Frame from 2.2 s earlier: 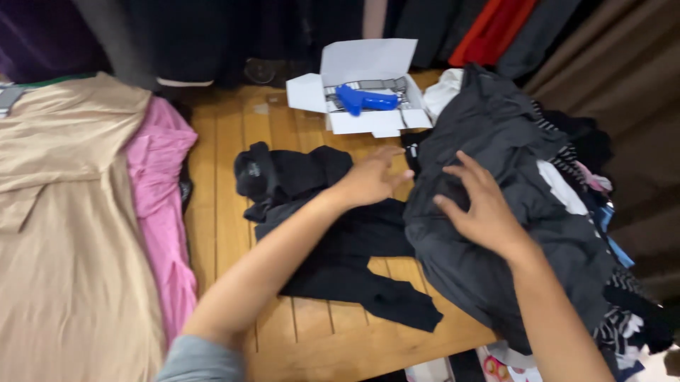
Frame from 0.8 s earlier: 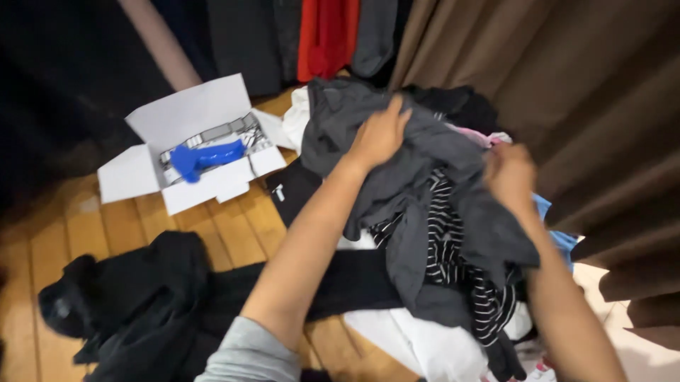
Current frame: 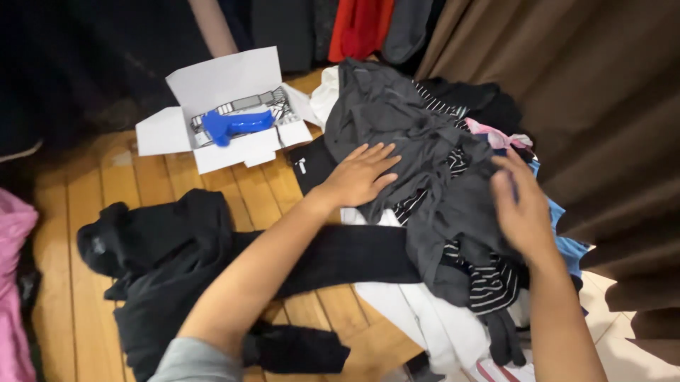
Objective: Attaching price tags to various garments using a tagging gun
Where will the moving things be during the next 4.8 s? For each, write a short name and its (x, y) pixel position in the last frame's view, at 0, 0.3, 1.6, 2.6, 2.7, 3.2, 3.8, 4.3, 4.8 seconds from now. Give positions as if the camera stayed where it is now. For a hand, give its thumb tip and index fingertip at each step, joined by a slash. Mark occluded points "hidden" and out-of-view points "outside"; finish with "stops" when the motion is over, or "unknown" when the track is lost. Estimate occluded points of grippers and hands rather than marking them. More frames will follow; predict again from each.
dark grey garment: (420, 159) (412, 166) (410, 121) (319, 122) stops
black long-sleeved top: (186, 276) (186, 276) (186, 276) (189, 280) (183, 282) (155, 304) (137, 266) (132, 260) (106, 261)
black-and-white striped garment: (483, 276) (449, 241) (452, 184) (355, 198) stops
left hand: (396, 176)/(399, 159) (380, 225)/(380, 204) (410, 180)/(415, 150) (121, 232)/(107, 226) (121, 229)/(110, 221) (90, 239)/(92, 219) (95, 229)/(111, 239) (64, 247)/(59, 241) (6, 258)/outside
right hand: (492, 179)/(493, 162) (425, 244)/(434, 215) (477, 189)/(479, 147) (123, 243)/(125, 216) (120, 244)/(119, 217) (156, 245)/(130, 220) (169, 140)/(161, 123) (173, 158)/(172, 138) (223, 155)/(223, 144)

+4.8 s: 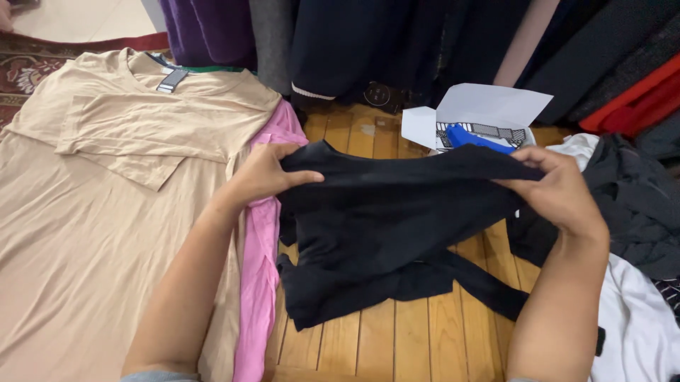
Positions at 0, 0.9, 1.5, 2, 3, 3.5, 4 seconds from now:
black long-sleeved top: (393, 218) (416, 205) (385, 257) (376, 259) (370, 260) (368, 262) (372, 258)
left hand: (322, 176)/(302, 172) (246, 111)/(252, 108) (285, 188)/(277, 173) (356, 200)/(344, 202) (351, 191)/(347, 177) (352, 193)/(350, 181) (358, 183)/(360, 175)
right hand: (495, 177)/(505, 169) (594, 159)/(625, 157) (490, 209)/(496, 199) (402, 211)/(401, 198) (361, 201)/(359, 190) (371, 190)/(369, 185) (380, 197)/(378, 176)

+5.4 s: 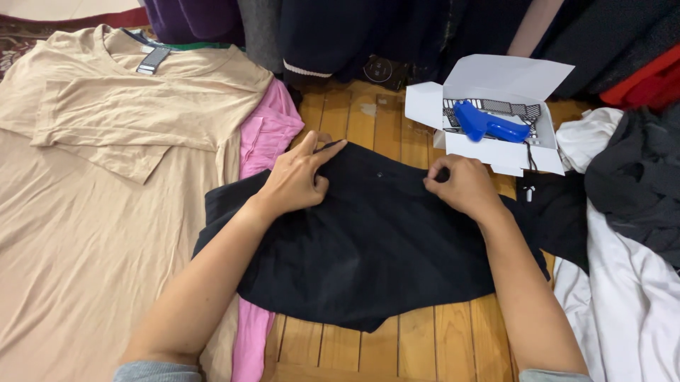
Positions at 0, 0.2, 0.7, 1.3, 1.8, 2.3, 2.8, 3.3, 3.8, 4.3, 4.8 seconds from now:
blue tagging gun: (488, 124) (488, 124) (488, 124) (488, 124) (482, 123) (473, 127) (510, 112) (555, 111) (553, 112) (515, 119) (400, 183)
striped paper price tag: hidden hidden hidden hidden hidden hidden hidden hidden (478, 116) (406, 142) (349, 161)
left hand: (319, 183)/(347, 144) (319, 184)/(346, 143) (316, 180)/(341, 137) (319, 183)/(340, 141) (323, 179)/(329, 158) (322, 174)/(329, 160) (365, 149)/(369, 141) (464, 127)/(469, 120) (468, 118)/(474, 116) (407, 142)/(406, 138) (346, 174)/(337, 139)
right hand: (427, 181)/(432, 180) (430, 189)/(412, 181) (443, 190)/(442, 177) (449, 190)/(447, 177) (506, 139)/(504, 116) (487, 142)/(493, 115) (513, 134)/(531, 117) (542, 130)/(547, 116) (536, 131)/(540, 122) (500, 133)/(505, 125) (382, 190)/(385, 188)

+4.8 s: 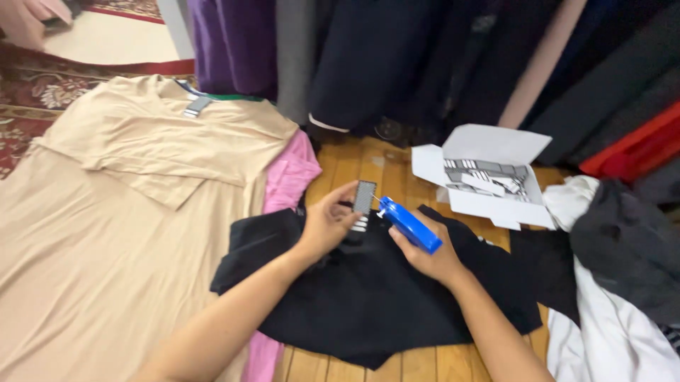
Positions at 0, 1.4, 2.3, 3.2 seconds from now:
black long-sleeved top: (372, 292) (366, 291) (358, 291) (359, 296)
blue tagging gun: (410, 225) (419, 227) (411, 238) (422, 246)
striped paper price tag: (362, 204) (392, 229) (380, 240) (393, 249)
left hand: (359, 215)/(354, 183) (332, 219)/(328, 207) (359, 212)/(353, 205) (362, 217)/(373, 207)
right hand: (393, 231)/(396, 228) (399, 230)/(399, 221) (394, 247)/(385, 240) (409, 251)/(393, 246)

